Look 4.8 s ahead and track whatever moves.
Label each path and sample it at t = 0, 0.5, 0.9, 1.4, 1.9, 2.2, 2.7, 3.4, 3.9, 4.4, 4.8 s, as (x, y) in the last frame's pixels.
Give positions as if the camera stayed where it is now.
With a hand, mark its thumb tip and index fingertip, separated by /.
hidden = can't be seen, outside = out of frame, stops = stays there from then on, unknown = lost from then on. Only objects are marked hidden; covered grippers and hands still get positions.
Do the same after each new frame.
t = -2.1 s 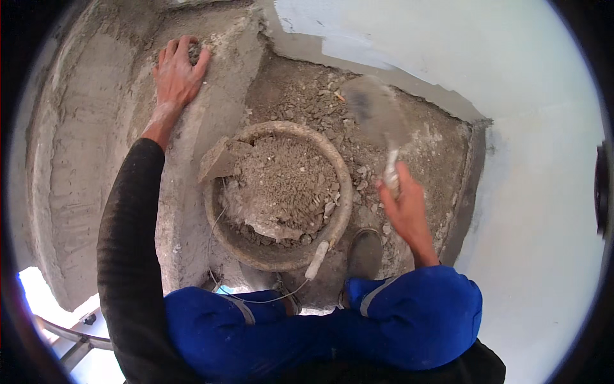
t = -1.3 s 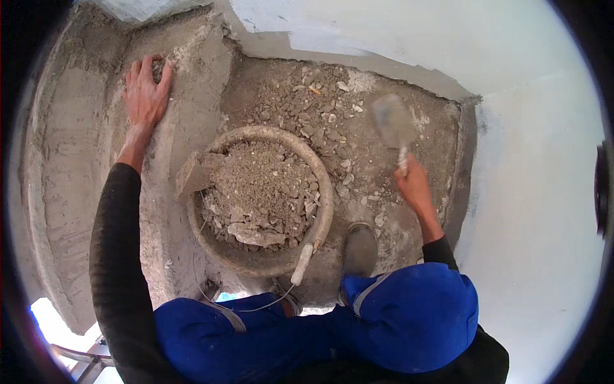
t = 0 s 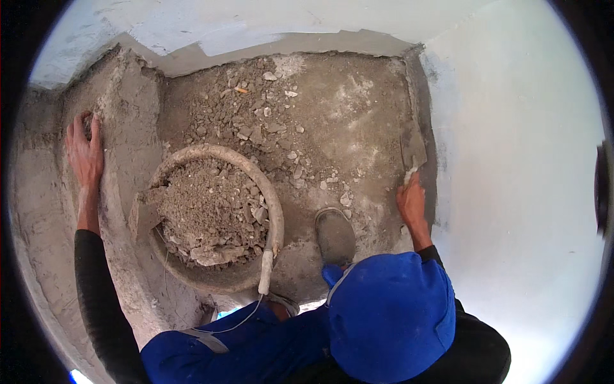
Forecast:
metal trowel with pale handle: (413, 161) (338, 103) (275, 62) (256, 59) (190, 81) (235, 73) (205, 80) (292, 123) (171, 120) (223, 131) (239, 129)
bucket of rubble with wire handle: (213, 216) (213, 216) (213, 216) (213, 216) (213, 216) (213, 216) (213, 216) (213, 216) (237, 218) (208, 232) (227, 293)
right hand: (401, 187)/(412, 175) (359, 137)/(358, 121) (306, 74)/(299, 64) (294, 76)/(286, 64) (228, 77)/(220, 69) (256, 89)/(256, 83) (235, 73)/(238, 68) (328, 130)/(317, 115) (212, 114)/(196, 110) (267, 123)/(251, 119) (283, 133)/(262, 127)

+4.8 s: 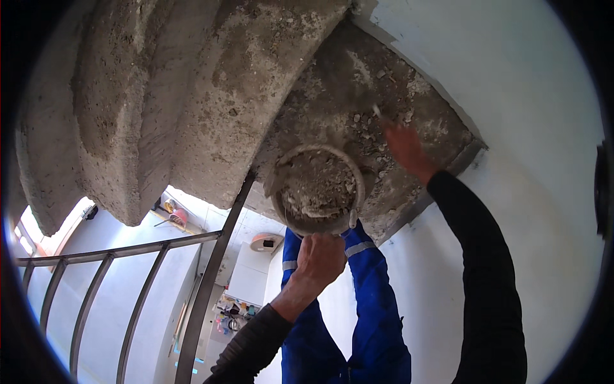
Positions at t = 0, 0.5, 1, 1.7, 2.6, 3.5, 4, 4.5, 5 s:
metal trowel with pale handle: (372, 106) (387, 63) (425, 89) (400, 105) (428, 120) (396, 137) (404, 173) (365, 201) (352, 190)
bucket of rubble with wire handle: (317, 188) (310, 184) (319, 142) stops
left hand: (340, 249)/(332, 245) (336, 245)/(325, 234) (352, 201)/(342, 195) (336, 203)/(333, 196) (400, 145)/(391, 122) (408, 138)/(394, 111) (418, 169)/(412, 150) (373, 187)/(357, 170) (340, 169)/(327, 149)
right hand: (391, 132)/(384, 117) (400, 89)/(397, 82) (425, 110)/(429, 101) (406, 130)/(406, 118) (425, 135)/(433, 126) (393, 165)/(398, 153) (392, 200)/(395, 192) (361, 241)/(369, 230) (338, 234)/(350, 220)

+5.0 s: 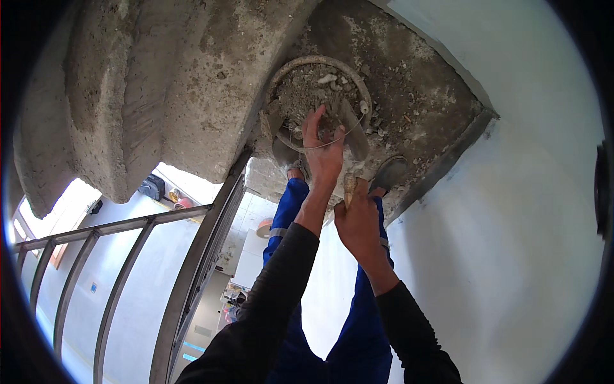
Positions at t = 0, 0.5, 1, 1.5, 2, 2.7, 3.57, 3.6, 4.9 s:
metal trowel with pale handle: (355, 152) (373, 147) (419, 53) (391, 69) (429, 74) (391, 126) (363, 157) (365, 157) (393, 97)
left hand: (341, 129)/(325, 108) (339, 143)/(341, 142) (395, 122)/(380, 100) (382, 125)/(363, 102) (391, 108)/(378, 80) (404, 115)/(396, 99) (333, 137)/(327, 129) (332, 138)/(326, 130) (366, 122)/(338, 118)
right hand: (340, 203)/(354, 186) (377, 189)/(387, 178) (417, 78)/(421, 60) (419, 87)/(409, 72) (434, 91)/(437, 75) (392, 152)/(397, 136) (348, 208)/(362, 189) (354, 210)/(367, 190) (414, 115)/(408, 100)

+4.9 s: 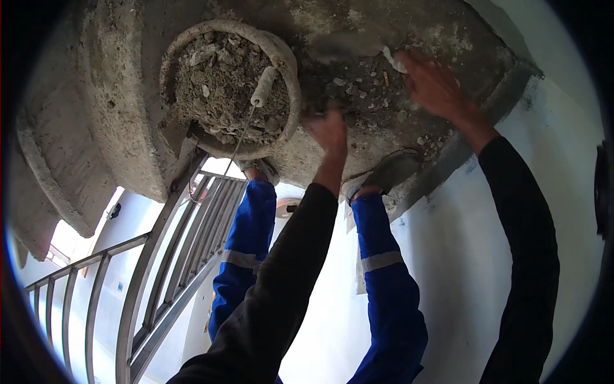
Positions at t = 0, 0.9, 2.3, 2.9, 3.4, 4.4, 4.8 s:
metal trowel with pale handle: (369, 50) (368, 30) (392, 138) (225, 138) (275, 154) (427, 64) (383, 86)
left hand: (333, 94)/(298, 93) (321, 79)/(295, 84) (402, 120)/(390, 94) (216, 121)/(184, 104) (238, 142)/(200, 111) (334, 145)/(318, 111) (371, 113)/(336, 81)
right hand: (410, 73)/(396, 51) (416, 50)/(398, 30) (386, 182)/(390, 171) (246, 218)/(247, 189) (298, 229)/(308, 202) (433, 94)/(441, 79) (400, 108)/(402, 87)

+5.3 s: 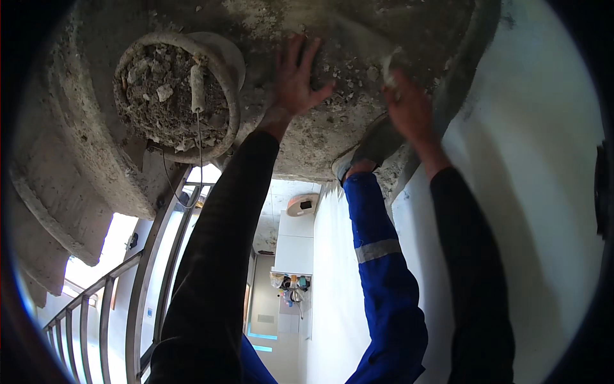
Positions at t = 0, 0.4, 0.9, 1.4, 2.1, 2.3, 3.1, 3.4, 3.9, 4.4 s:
metal trowel with pale handle: (380, 50) (364, 101) (372, 139) (184, 123) (490, 262) (454, 276) (278, 90) (292, 136) (292, 119) (307, 71)
left hand: (335, 79)/(320, 38) (359, 90)/(358, 55) (386, 122)/(374, 82) (160, 129)/(130, 98) (237, 170)/(203, 114) (247, 174)/(234, 124) (104, 133)/(84, 126) (110, 134)/(90, 125) stops
right hand: (390, 85)/(399, 70) (337, 132)/(350, 122) (356, 179)/(365, 158) (209, 221)/(209, 194) (431, 305)/(448, 291) (409, 312)/(425, 301) (285, 112)/(277, 114) (300, 144)/(291, 144) (295, 141)/(290, 143) (308, 91)/(299, 94)

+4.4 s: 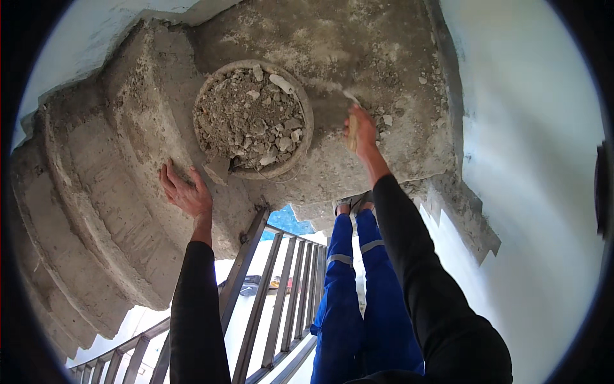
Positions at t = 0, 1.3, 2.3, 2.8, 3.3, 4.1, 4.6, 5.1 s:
metal trowel with pale handle: (343, 91) (426, 124) (364, 93) (397, 143) (387, 151) (403, 175) (393, 121) (399, 138)
left hand: (192, 166)/(168, 159) (190, 164)/(165, 159) (192, 161)/(167, 155) (189, 164)/(163, 159) (190, 163)/(167, 156) (262, 198)/(261, 195) (301, 184)/(300, 172) (185, 184)/(166, 183)
right hand: (351, 104)/(345, 113) (413, 127)/(411, 131) (358, 119)/(363, 121) (370, 156)/(372, 157) (370, 164)/(371, 165) (387, 195)/(389, 196) (376, 135)/(376, 138) (386, 153)/(386, 158)

